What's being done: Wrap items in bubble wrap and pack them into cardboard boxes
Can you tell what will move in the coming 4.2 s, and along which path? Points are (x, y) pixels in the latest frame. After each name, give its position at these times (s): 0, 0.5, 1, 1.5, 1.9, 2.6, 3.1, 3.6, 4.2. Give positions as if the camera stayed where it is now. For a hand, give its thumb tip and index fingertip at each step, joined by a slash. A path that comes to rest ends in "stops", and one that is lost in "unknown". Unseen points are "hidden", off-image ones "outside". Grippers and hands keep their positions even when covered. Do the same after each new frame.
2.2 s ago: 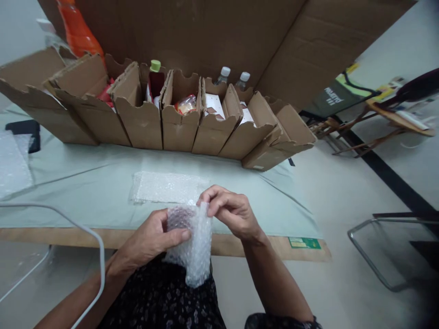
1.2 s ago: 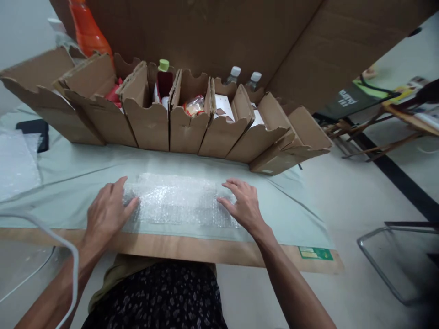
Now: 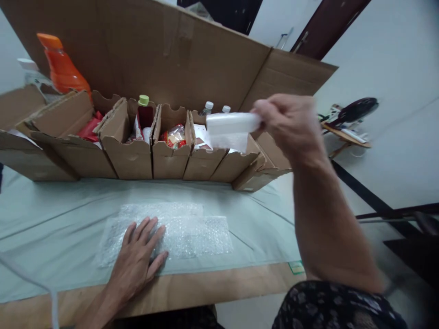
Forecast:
bubble wrap sheet: (231, 128) (184, 233) (155, 259) (165, 241) (172, 217) (161, 211) stops
bubble wrap sheet: hidden hidden hidden hidden hidden hidden hidden (180, 215) (173, 269)
left hand: (162, 248)/(165, 228) (166, 262)/(150, 218) (123, 278)/(144, 244) (113, 262)/(119, 253) (117, 213)/(104, 197) (162, 242)/(166, 227) (160, 241)/(166, 227) (162, 250)/(141, 215) (121, 273)/(152, 238)
right hand: (247, 113)/(245, 127) (214, 234)/(207, 246) (219, 246)/(211, 233) (217, 219)/(214, 224) (222, 209)/(223, 203) (177, 147)/(170, 149) (169, 142)/(164, 142) (192, 212)/(204, 216) (194, 263)/(195, 269)

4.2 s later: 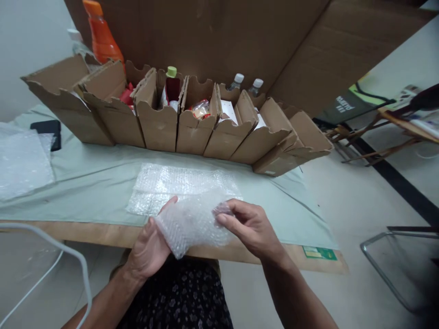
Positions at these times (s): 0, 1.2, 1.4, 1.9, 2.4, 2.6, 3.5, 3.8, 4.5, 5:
bubble wrap sheet: (194, 222) (189, 202) (191, 202) (191, 202) (191, 202) (191, 202) (191, 202) (191, 202) (191, 202) hidden
bubble wrap sheet: (174, 106) (174, 106) (174, 106) (174, 106) (170, 96) (189, 75) (163, 243) (155, 258) (193, 184) (189, 185)
left hand: (155, 212)/(176, 198) (161, 200)/(162, 185) (171, 206)/(178, 197) (172, 207)/(178, 195) (172, 206)/(177, 195) (172, 206)/(177, 196) (162, 222)/(163, 220) (155, 248)/(159, 249) (155, 174)/(154, 168) (173, 208)/(177, 192)
right hand: (217, 214)/(217, 220) (216, 204)/(215, 191) (215, 202)/(210, 195) (173, 100)/(175, 101) (174, 83)/(176, 87) (206, 63)/(199, 70) (203, 225)/(199, 203) (182, 239)/(186, 193) (235, 187)/(241, 178) (207, 205)/(210, 188)

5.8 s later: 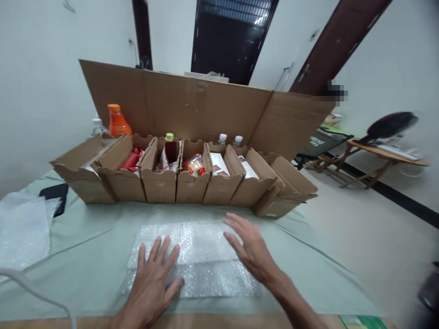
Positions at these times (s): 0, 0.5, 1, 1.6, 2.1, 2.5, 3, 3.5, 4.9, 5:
bubble wrap sheet: hidden hidden (125, 164) (158, 292) outside outside (190, 259) (190, 275) stops
bubble wrap sheet: (96, 155) (96, 155) (96, 155) hidden hidden hidden hidden hidden (89, 154) (89, 135)
left hand: (175, 274)/(180, 247) (173, 274)/(177, 253) (172, 273)/(177, 252) (152, 289)/(163, 263) outside/(174, 294) outside/(181, 304) (148, 259)/(138, 238) (167, 273)/(171, 254) (172, 276)/(171, 258) (171, 275)/(171, 258)
right hand: (225, 233)/(219, 222) (133, 155)/(129, 157) (133, 154)/(132, 156) (185, 326)/outside outside/(211, 316) outside (243, 262)/(244, 256) (211, 270)/(207, 248) (77, 140)/(83, 145) (82, 131)/(87, 137)

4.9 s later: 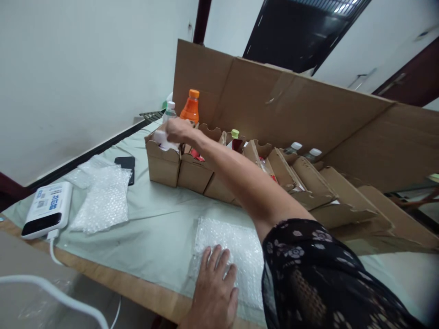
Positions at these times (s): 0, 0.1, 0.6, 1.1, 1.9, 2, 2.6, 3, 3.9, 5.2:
bubble wrap sheet: (163, 137) (172, 119) (245, 237) outside (254, 253) (249, 250) stops
bubble wrap sheet: hidden hidden hidden hidden hidden hidden (117, 210) (117, 210) (117, 210) (107, 208)
left hand: (239, 287)/(237, 267) (237, 285)/(238, 267) outside/(221, 275) outside (233, 245)/(224, 221) (242, 259)/(237, 235) (220, 259)/(216, 234) (171, 252)/(167, 237) (218, 262)/(219, 250) (97, 205)/(91, 209)
right hand: (163, 123)/(167, 129) (174, 115)/(177, 122) (274, 277)/(264, 274) outside/(282, 292) (292, 258)/(296, 239) (287, 266)/(287, 245) (272, 275)/(267, 252) (302, 288)/(294, 271) (325, 285)/(315, 279) (335, 294)/(328, 287)

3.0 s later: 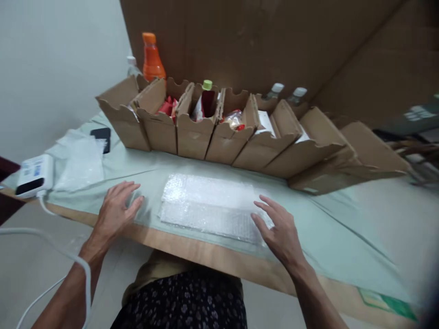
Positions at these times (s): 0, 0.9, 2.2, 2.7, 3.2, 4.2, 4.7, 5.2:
bubble wrap sheet: (82, 164) (82, 164) (80, 164) (70, 161) (163, 218) (221, 210) (213, 209) (213, 209)
left hand: (140, 195)/(141, 186) (181, 200)/(185, 193) (76, 166)/(73, 169) (48, 155)/(48, 150) (149, 216)/(156, 207) (201, 191)/(201, 182) (206, 192)/(203, 175) (207, 199)/(198, 185)
right hand: (256, 214)/(254, 204) (285, 215)/(282, 213) (287, 218)/(287, 215) (272, 214)/(269, 208) (164, 220)/(162, 203) (249, 212)/(253, 199) (222, 220)/(224, 206) (218, 222)/(221, 208)

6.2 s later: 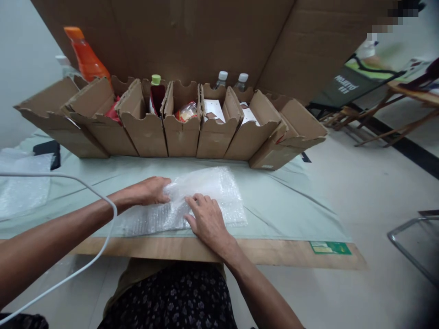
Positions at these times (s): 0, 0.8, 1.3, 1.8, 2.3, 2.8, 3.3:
stack of bubble wrap sheets: (184, 201) (58, 125) outside outside outside hidden hidden
left hand: (169, 200)/(169, 196) (18, 194)/(17, 189) outside outside (48, 183)/(37, 174) (160, 222)/(163, 209) (160, 225)/(164, 210)
right hand: (186, 214)/(186, 200) (171, 223)/(164, 222) (165, 219)/(162, 218) (167, 218)/(162, 218) (170, 219)/(165, 220) (261, 181)/(255, 174) (302, 155)/(302, 163)

